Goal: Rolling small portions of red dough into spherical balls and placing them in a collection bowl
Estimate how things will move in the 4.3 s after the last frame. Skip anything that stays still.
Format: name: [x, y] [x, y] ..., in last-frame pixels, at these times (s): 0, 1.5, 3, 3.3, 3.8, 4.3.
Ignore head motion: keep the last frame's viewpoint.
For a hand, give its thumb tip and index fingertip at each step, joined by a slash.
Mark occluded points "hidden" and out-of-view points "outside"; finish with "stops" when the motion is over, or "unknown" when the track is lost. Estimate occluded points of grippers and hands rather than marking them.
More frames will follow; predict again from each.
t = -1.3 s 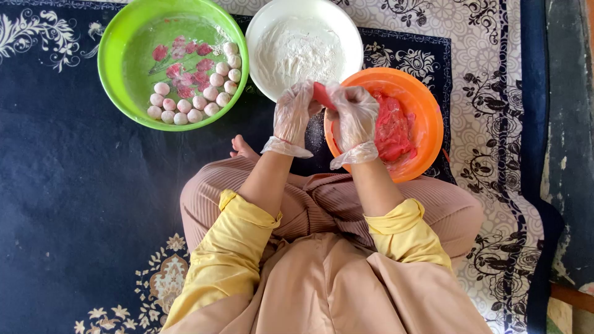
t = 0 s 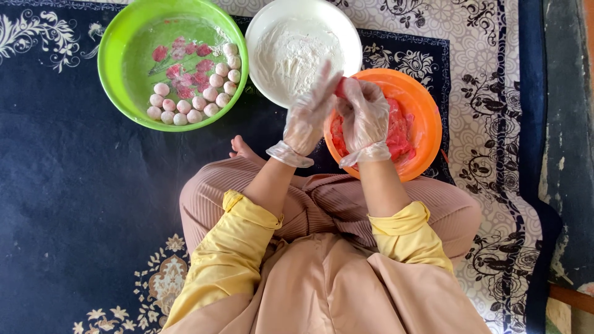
small piece of red dough: [341, 88] [334, 95] [323, 89] [318, 90] [323, 91] [327, 105]
left hand: [331, 89]/[330, 59] [327, 91]/[326, 89] [306, 88]/[314, 103] [297, 82]/[306, 91] [310, 82]/[313, 87] [345, 114]/[337, 112]
right hand: [347, 80]/[353, 85] [337, 79]/[340, 89] [316, 89]/[329, 95] [320, 91]/[327, 95] [340, 83]/[342, 83] [325, 90]/[330, 89]

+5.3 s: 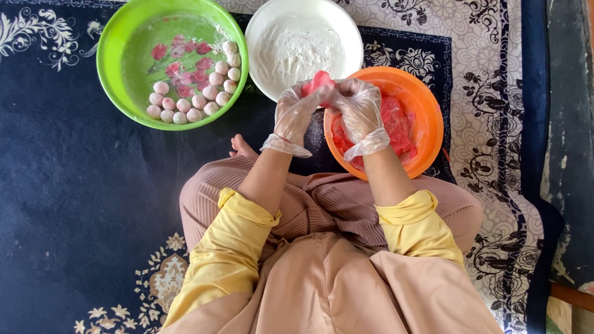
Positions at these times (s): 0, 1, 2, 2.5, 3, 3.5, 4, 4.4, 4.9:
small piece of red dough: [319, 83] [332, 96] [338, 110] [329, 81] [336, 87] [337, 77] [342, 80] [340, 84] [341, 85]
left hand: [319, 81]/[319, 86] [321, 85]/[320, 91] [345, 110]/[339, 107] [312, 83]/[312, 81] [321, 82]/[325, 84] [323, 86]/[330, 82] [329, 95]/[335, 82] [326, 91]/[333, 83] [334, 98]/[340, 93]
right hand: [321, 88]/[329, 90] [334, 77]/[339, 88] [329, 80]/[337, 91] [338, 86]/[340, 86] [346, 89]/[349, 83] [328, 90]/[354, 60] [337, 86]/[372, 51] [361, 77]/[371, 54] [335, 94]/[372, 53]

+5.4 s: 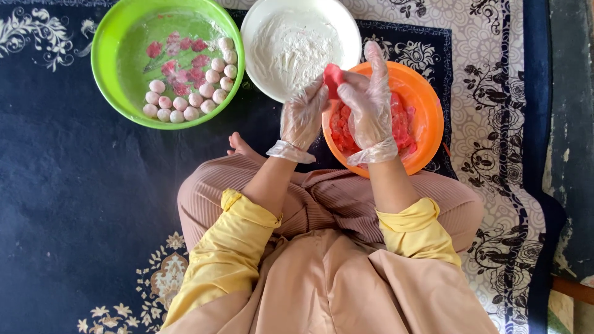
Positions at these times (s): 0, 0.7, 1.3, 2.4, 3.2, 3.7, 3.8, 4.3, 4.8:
small piece of red dough: [333, 80] [329, 77] [332, 78] [333, 85] [333, 87] [328, 93] [324, 93] [320, 89] [321, 84]
left hand: [326, 88]/[325, 74] [326, 91]/[328, 80] [324, 85]/[326, 81] [327, 83]/[335, 80] [321, 88]/[328, 96] [334, 94]/[330, 97] [335, 86]/[332, 94] [306, 81]/[311, 90] [318, 95]/[319, 81]
right hand: [342, 85]/[373, 47] [338, 82]/[375, 54] [317, 82]/[325, 75] [337, 84]/[339, 86] [327, 85]/[329, 86] [333, 89]/[324, 96] [332, 87]/[322, 93] [315, 97]/[321, 82] [314, 85]/[330, 73]

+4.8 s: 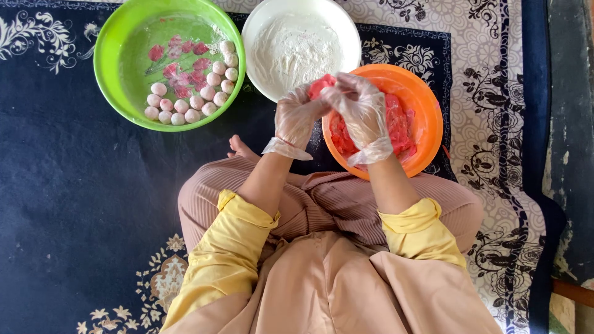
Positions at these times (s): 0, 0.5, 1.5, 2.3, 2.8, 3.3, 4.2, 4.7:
small piece of red dough: [321, 87] [338, 100] [326, 89] [332, 103] [326, 94] [327, 93] [328, 100] [331, 95]
left hand: [318, 97]/[319, 84] [345, 110]/[341, 94] [315, 83]/[314, 82] [347, 107]/[339, 102] [322, 87]/[318, 89] [352, 68]/[348, 69] [336, 89]/[330, 91] [320, 83]/[322, 89]
right hand: [314, 88]/[330, 76] [335, 74]/[345, 75] [337, 84]/[343, 82] [333, 81]/[336, 83] [323, 81]/[326, 79] [335, 80]/[337, 93] [332, 86]/[336, 91] [342, 83]/[339, 96]

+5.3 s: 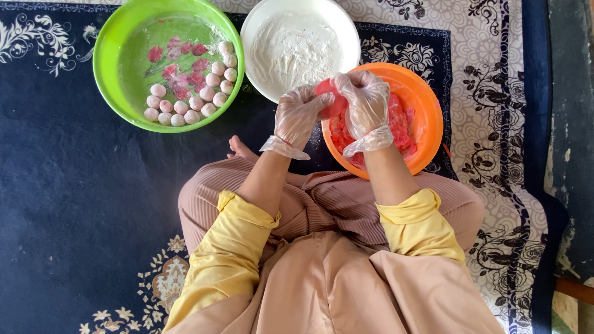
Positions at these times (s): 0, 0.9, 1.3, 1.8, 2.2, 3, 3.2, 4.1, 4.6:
small piece of red dough: [330, 98] [321, 87] [323, 85] [324, 87] [325, 96] [327, 91] [323, 88] [316, 88] [326, 84]
left hand: [340, 93]/[334, 89] [337, 90]/[324, 82] [329, 93]/[330, 82] [322, 97]/[319, 72] [314, 110]/[310, 97] [321, 82]/[319, 74] [318, 80]/[315, 73] [313, 81]/[309, 80] [322, 79]/[325, 83]
right hand: [329, 76]/[336, 80] [333, 85]/[343, 70] [336, 82]/[343, 66] [341, 91]/[354, 61] [334, 83]/[337, 79] [339, 77]/[340, 77] [337, 90]/[345, 78] [310, 114]/[321, 97] [326, 81]/[327, 89]

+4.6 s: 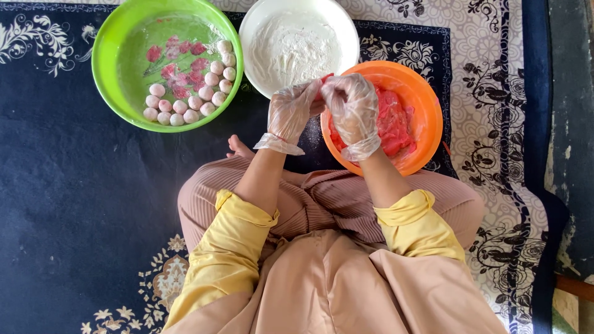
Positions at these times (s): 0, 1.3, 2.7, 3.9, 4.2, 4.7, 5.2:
small piece of red dough: [325, 83] [330, 89] [327, 104] [331, 90] [332, 91] [331, 93] [324, 91]
left hand: [321, 79]/[324, 83] [331, 90]/[332, 77] [324, 88]/[316, 58] [331, 91]/[332, 76] [329, 87]/[328, 73] [337, 82]/[334, 76] [324, 91]/[326, 86]
right hand: [325, 80]/[326, 88] [331, 87]/[333, 81] [326, 102]/[325, 85] [334, 81]/[341, 85] [346, 80]/[344, 70] [322, 96]/[330, 85] [335, 88]/[335, 81]

